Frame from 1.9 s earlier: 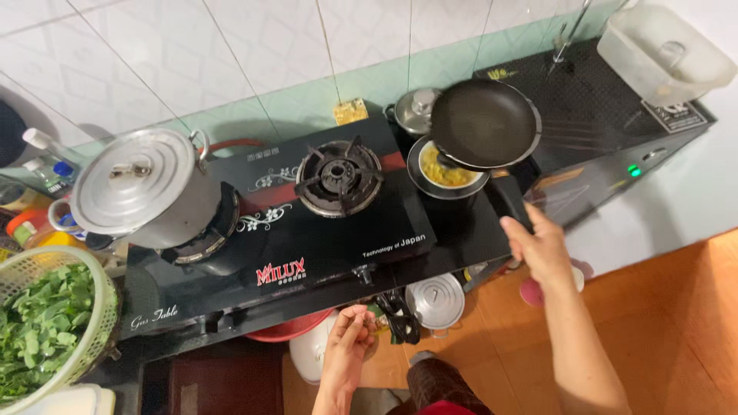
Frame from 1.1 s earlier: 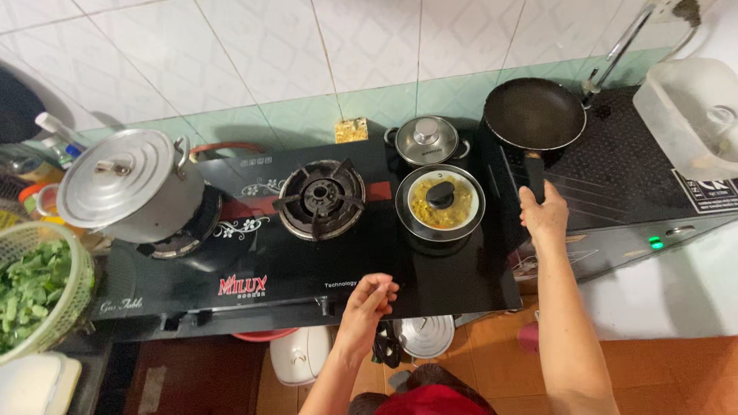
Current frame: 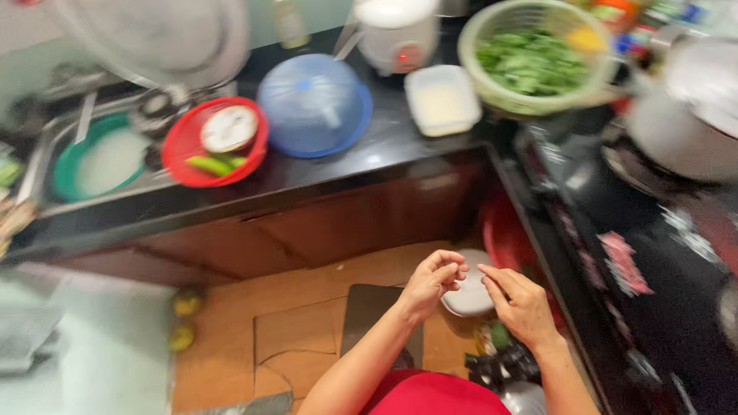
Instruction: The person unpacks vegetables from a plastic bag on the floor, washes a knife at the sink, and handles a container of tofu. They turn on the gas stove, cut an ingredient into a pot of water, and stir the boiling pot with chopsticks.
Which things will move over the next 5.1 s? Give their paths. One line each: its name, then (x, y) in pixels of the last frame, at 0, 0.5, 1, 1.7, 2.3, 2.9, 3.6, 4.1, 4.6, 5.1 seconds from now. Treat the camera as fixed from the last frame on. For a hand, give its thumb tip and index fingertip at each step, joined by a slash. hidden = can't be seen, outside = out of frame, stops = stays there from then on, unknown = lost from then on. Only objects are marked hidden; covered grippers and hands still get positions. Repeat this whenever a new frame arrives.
aluminium pot with black handles: (159, 111) (159, 111) (159, 111) (159, 111) (172, 118) (144, 90) (188, 73) (321, 179) (436, 311) outside
red plastic basket with cucumbers and saucer: (214, 142) (214, 142) (214, 142) (214, 142) (232, 153) (254, 173) (236, 154) stops
left hand: (454, 265)/(459, 261) (309, 219)/(312, 214) (184, 185)/(184, 178) (173, 170)/(145, 154) (184, 168)/(168, 162) (158, 140)/(165, 144) (174, 130)/(198, 137) (278, 199)/(295, 223) (388, 259)/(387, 293) (539, 312)/(556, 317)
right hand: (486, 282)/(482, 266) (338, 220)/(332, 209) (302, 183)/(298, 176) (278, 181)/(281, 186) (286, 197)/(286, 196) (309, 221)/(308, 223) (321, 142)/(332, 132) (395, 140)/(425, 117) (573, 363)/(567, 366) outside

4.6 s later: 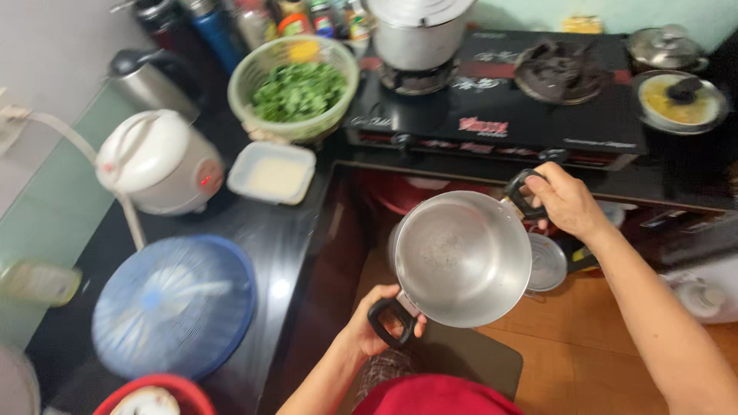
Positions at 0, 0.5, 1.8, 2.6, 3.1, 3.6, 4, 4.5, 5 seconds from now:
aluminium pot with black handles: (462, 258) (575, 85) outside hidden hidden hidden hidden hidden hidden
kitchen knife with wooden handle: hidden hidden hidden hidden outside outside outside outside (23, 260)
small purple shallot: hidden hidden (495, 151) (314, 186) (263, 192) (233, 102) (230, 74) hidden hidden
left hand: (392, 284)/(422, 300) (481, 188)/(487, 180) (498, 150)/(495, 145) (308, 186)/(308, 182) (261, 194)/(261, 190) (233, 99)/(237, 96) (228, 70)/(230, 67) (186, 100)/(189, 94) (56, 251)/(72, 244)
right hand: (531, 180)/(529, 187) (702, 78)/(682, 90) (580, 31)/(577, 26) (310, 98)/(305, 97) outside outside outside outside (150, 214)/(111, 209)

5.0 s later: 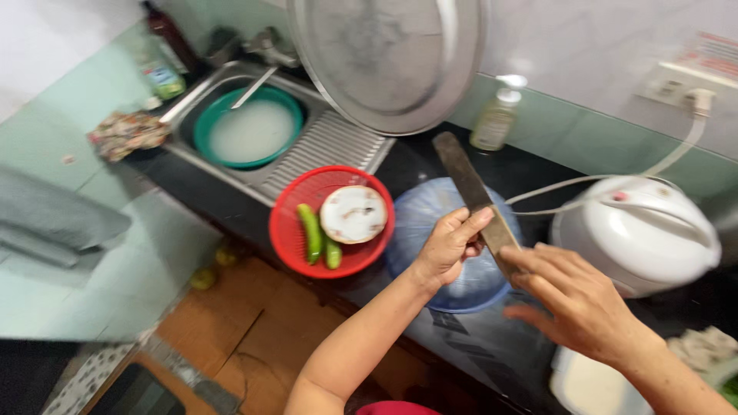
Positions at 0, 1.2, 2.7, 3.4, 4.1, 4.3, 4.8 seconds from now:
kitchen knife with wooden handle: (475, 198) (346, 278) (361, 233) (350, 247) (365, 252) (370, 247) (340, 244)
small purple shallot: hidden (329, 260) (340, 220) (339, 224) (337, 219) (338, 216) (332, 226)
left hand: (486, 211)/(492, 219) (339, 259)/(340, 248) (330, 223)/(340, 212) (343, 230)/(344, 218) (336, 223)/(341, 213) (329, 219)/(336, 207) (333, 226)/(335, 216)
right hand: (512, 312)/(520, 282) (340, 287)/(349, 254) (364, 220)/(353, 238) (349, 239)/(348, 223) (369, 236)/(369, 225) (373, 230)/(367, 240) (347, 235)/(345, 219)

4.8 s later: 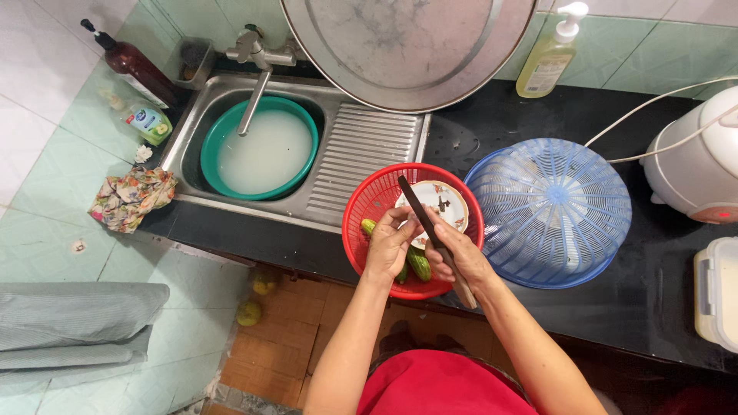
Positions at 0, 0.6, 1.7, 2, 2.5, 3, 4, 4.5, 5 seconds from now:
kitchen knife with wooden handle: (435, 240) (426, 234) (444, 254) (431, 237) (455, 239) (443, 240) (456, 242) (427, 234) (453, 246)
right hand: (440, 228)/(424, 211) (430, 236)/(423, 212) (438, 235)/(429, 212) (427, 230)/(425, 213) (458, 203)/(449, 207) (439, 223)/(431, 204) (452, 218)/(449, 198) (427, 239)/(424, 215) (446, 222)/(440, 202)

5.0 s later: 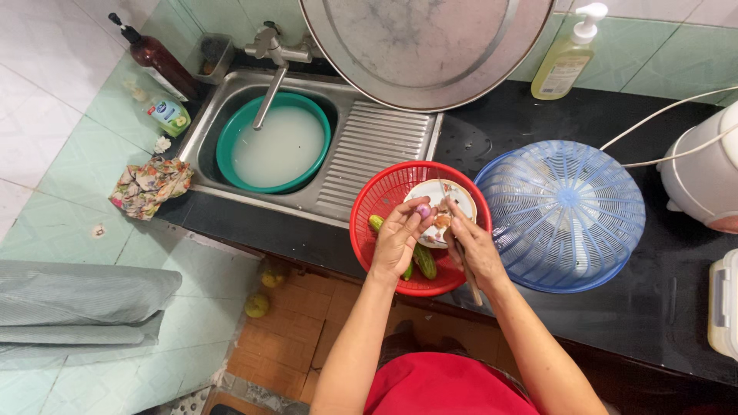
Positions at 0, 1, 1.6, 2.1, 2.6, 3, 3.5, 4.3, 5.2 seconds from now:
kitchen knife with wooden handle: (459, 244) (461, 244) (446, 244) (439, 240) (447, 244) (449, 242) (437, 259) (451, 242) (296, 173)
small purple shallot: (423, 211) (422, 213) (421, 216) (414, 219) (420, 215) (421, 215) (425, 220) (378, 187) (271, 146)
left hand: (417, 216)/(419, 201) (417, 218)/(422, 201) (422, 222)/(420, 205) (425, 225)/(423, 206) (413, 217)/(417, 205) (411, 216)/(415, 205) (416, 218)/(424, 211) (374, 182)/(380, 179) (270, 135)/(275, 132)
right hand: (453, 220)/(448, 200) (457, 219)/(451, 198) (447, 235)/(435, 216) (434, 238)/(428, 213) (442, 235)/(438, 210) (452, 227)/(438, 212) (431, 248)/(439, 216) (453, 219)/(461, 201) (293, 164)/(291, 163)

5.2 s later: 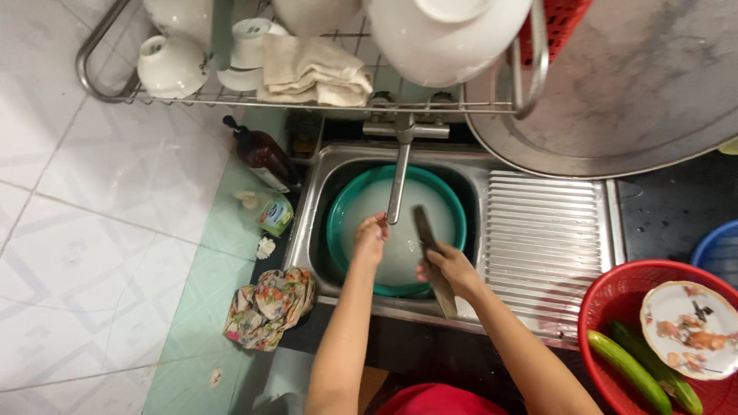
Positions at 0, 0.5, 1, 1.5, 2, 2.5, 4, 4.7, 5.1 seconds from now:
kitchen knife with wooden handle: (432, 259) (405, 245) (431, 232) (425, 233) (397, 144) (452, 254) outside outside outside
small purple shallot: (382, 224) (390, 227) (398, 231) (395, 235) hidden hidden hidden hidden hidden
left hand: (381, 212)/(384, 207) (380, 211)/(387, 217) (397, 223)/(396, 222) (394, 226)/(397, 225) (393, 227)/(400, 225) (400, 259)/(412, 252) outside outside outside
right hand: (429, 250)/(420, 246) (403, 243)/(412, 220) (427, 252)/(432, 226) (432, 252)/(433, 228) (411, 164)/(403, 142) (444, 255)/(451, 235) outside outside outside

